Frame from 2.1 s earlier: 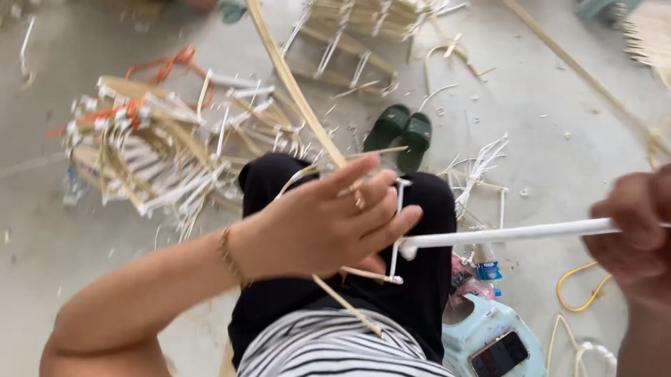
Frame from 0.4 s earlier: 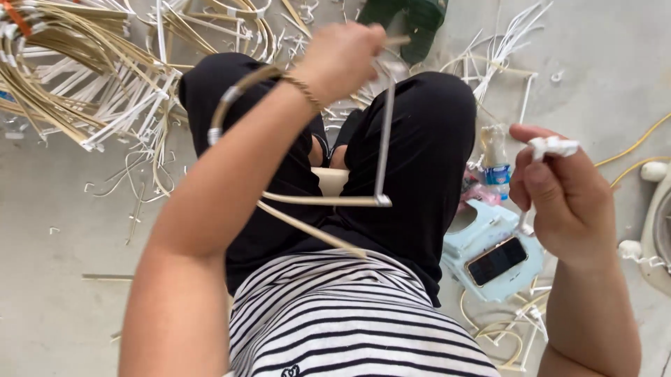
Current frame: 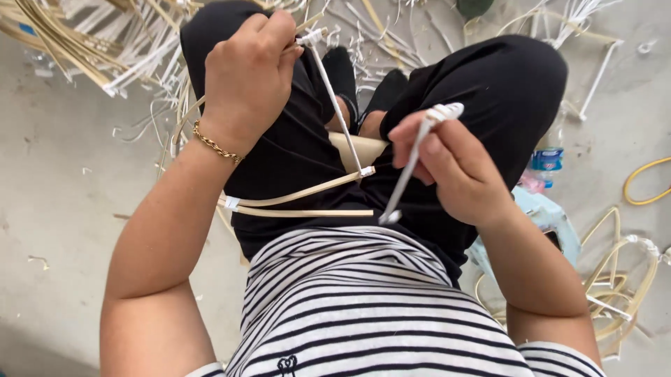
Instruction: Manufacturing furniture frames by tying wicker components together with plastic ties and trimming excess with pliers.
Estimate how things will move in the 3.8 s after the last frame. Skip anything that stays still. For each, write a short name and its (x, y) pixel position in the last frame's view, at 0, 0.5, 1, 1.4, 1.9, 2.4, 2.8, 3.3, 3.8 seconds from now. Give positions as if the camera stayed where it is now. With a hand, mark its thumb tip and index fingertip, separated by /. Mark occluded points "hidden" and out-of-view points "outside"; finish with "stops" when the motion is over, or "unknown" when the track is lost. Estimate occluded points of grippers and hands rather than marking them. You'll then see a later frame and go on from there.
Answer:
curved wicker frame: (278, 157) (278, 157) (293, 155) (300, 153) (299, 152) (301, 154) (340, 157) (344, 146) (313, 142)
white plastic tie: (411, 162) (372, 169) (377, 171) (383, 155) (378, 163) (381, 166) (385, 166) (385, 160) (375, 167)
left hand: (299, 48)/(286, 44) (360, 99)/(364, 56) (383, 155)/(383, 139) (381, 153)/(380, 143) (380, 150)/(374, 140) (380, 152)/(378, 140) (371, 153)/(372, 135) (370, 139)/(369, 125) (388, 126)/(414, 115)
right hand: (426, 140)/(401, 136) (377, 152)/(363, 154) (382, 162)/(372, 162) (463, 121)/(457, 118) (386, 170)/(392, 145) (391, 158)/(404, 140) (402, 156)/(396, 140) (400, 156)/(394, 140) (376, 158)/(366, 147)

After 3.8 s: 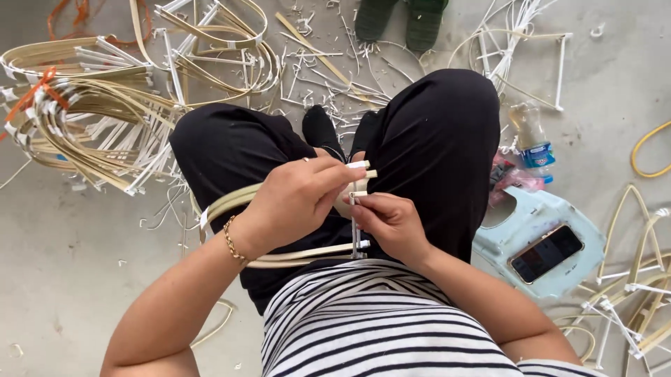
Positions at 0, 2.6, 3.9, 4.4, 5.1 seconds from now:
curved wicker frame: (283, 218) hidden hidden (300, 232) (277, 232)
white plastic tie: (356, 217) hidden hidden (345, 226) (346, 215)
right hand: (354, 209)/(345, 201) (329, 144)/(317, 151) (345, 199)/(335, 178) (358, 205)/(348, 196) (374, 201)/(367, 203)

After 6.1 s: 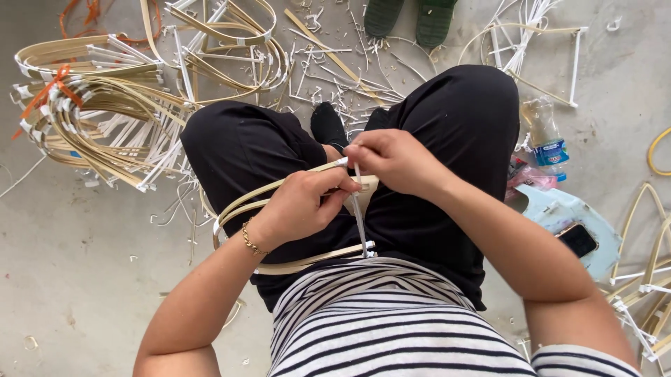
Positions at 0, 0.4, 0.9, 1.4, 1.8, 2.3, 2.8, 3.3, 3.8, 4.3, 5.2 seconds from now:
curved wicker frame: (288, 215) (283, 216) (282, 224) (288, 223) (289, 226) (283, 226) (278, 228) (278, 228) (285, 229) stops
white plastic tie: (358, 204) (353, 207) (352, 212) (360, 219) (362, 227) (356, 217) (353, 221) (352, 221) (355, 228) (357, 231) (360, 216)
left hand: (344, 193)/(351, 189) (345, 185)/(349, 176) (350, 180)/(354, 171) (359, 212)/(348, 205) (363, 224)/(353, 216) (351, 203)/(352, 196) (359, 206)/(355, 196) (359, 203)/(349, 196) (361, 214)/(350, 208) (361, 223)/(348, 216) (351, 192)/(355, 177)
right hand: (349, 151)/(353, 164) (346, 150)/(355, 153) (367, 211)/(354, 192) (373, 198)/(358, 203) (375, 196)/(365, 202) (369, 210)/(367, 203) (371, 200)/(370, 191) (373, 201)/(362, 188) (381, 209)/(367, 199) (385, 215)/(362, 206) (378, 187)/(370, 181)

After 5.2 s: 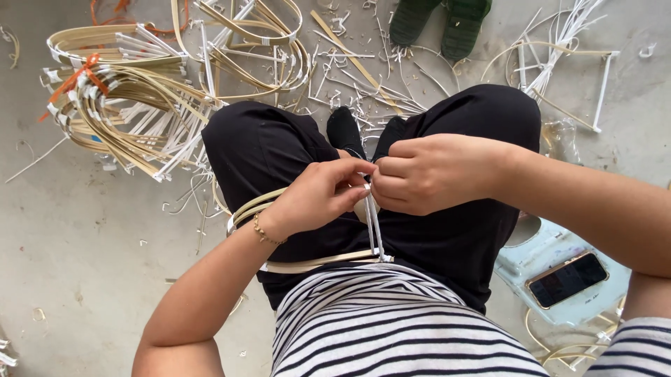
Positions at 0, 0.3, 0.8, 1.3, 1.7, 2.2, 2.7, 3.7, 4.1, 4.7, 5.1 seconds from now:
curved wicker frame: (299, 225) (302, 217) (305, 216) (310, 215) (306, 217) (310, 214) (309, 211) (303, 159) (280, 218) (286, 248) (294, 244)
white plastic tie: (373, 215) (370, 210) (373, 211) (373, 210) (371, 214) (373, 211) (372, 210) (403, 117) (388, 219) (353, 236) (356, 230)
left hand: (365, 190)/(371, 176) (362, 183)/(374, 172) (366, 191)/(378, 178) (364, 199)/(382, 188) (364, 193)/(371, 182) (361, 189)/(369, 182) (370, 187)/(367, 180) (291, 159)/(304, 126) (261, 104)/(274, 110) (343, 228)/(341, 190) (352, 227)/(343, 206)
right hand: (394, 187)/(386, 181) (393, 167)/(388, 158) (375, 191)/(370, 188) (377, 178)/(367, 171) (374, 190)/(362, 180) (373, 189)/(361, 184) (368, 185)/(361, 181) (413, 118)/(396, 133) (410, 216)/(361, 203) (356, 230)/(351, 198) (366, 221)/(363, 209)

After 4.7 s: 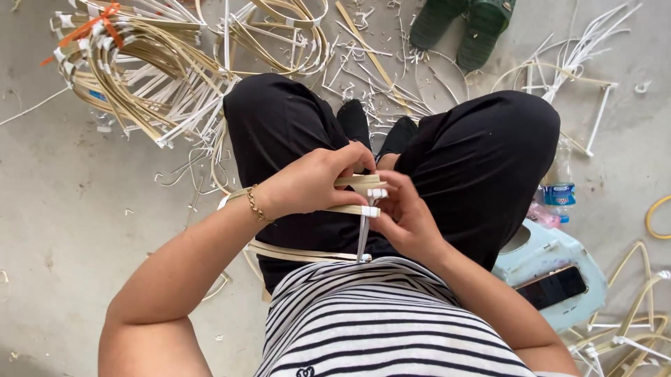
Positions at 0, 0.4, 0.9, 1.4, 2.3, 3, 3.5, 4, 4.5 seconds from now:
curved wicker frame: (302, 220) (310, 217) (318, 214) (315, 213) (317, 211) (328, 207) (337, 209) (328, 212) (327, 215)
white plastic tie: (368, 218) (372, 212) (379, 210) (388, 197) (368, 219) (375, 211) (376, 219) (371, 221) (389, 217)
left hand: (362, 207)/(365, 168) (371, 207)/(363, 186) (383, 209)/(373, 189) (377, 208)/(368, 194) (377, 200)/(376, 183) (364, 186)/(365, 159) (382, 193)/(391, 181) (380, 194)/(387, 185) (379, 200)/(390, 193)
right hand: (372, 212)/(370, 179) (383, 205)/(380, 193) (396, 195)/(390, 190) (447, 180)/(438, 176) (374, 207)/(357, 207) (389, 184)/(374, 193) (390, 191)/(374, 198) (386, 195)/(372, 201) (403, 222)/(402, 205)

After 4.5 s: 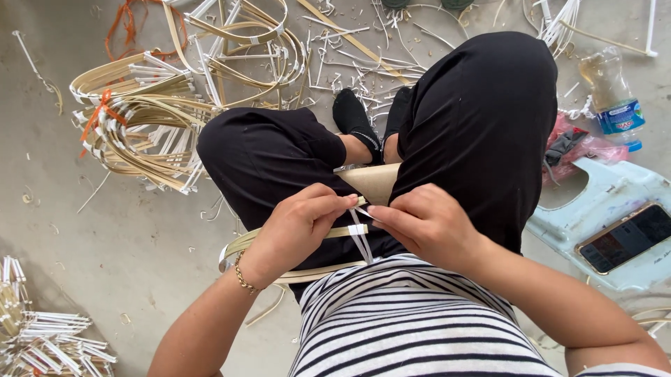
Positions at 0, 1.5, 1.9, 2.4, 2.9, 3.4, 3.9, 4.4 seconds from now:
curved wicker frame: (296, 243) (295, 232) (296, 232) (297, 229) (299, 232) (301, 236) (291, 237) (294, 236)
white plastic tie: (361, 226) (347, 218) (347, 217) (350, 210) (351, 207) (346, 206) (348, 215) (348, 215)
left hand: (346, 212)/(357, 200) (331, 192)/(331, 187) (331, 185)/(334, 179) (332, 183)/(336, 178) (332, 187)/(338, 181) stops
right hand: (378, 226)/(370, 211) (347, 201)/(347, 190) (331, 205)/(342, 193) (355, 181)/(356, 178) (360, 154)/(358, 159) (332, 179)/(333, 173) (345, 180)/(338, 174) (372, 215)/(364, 210)

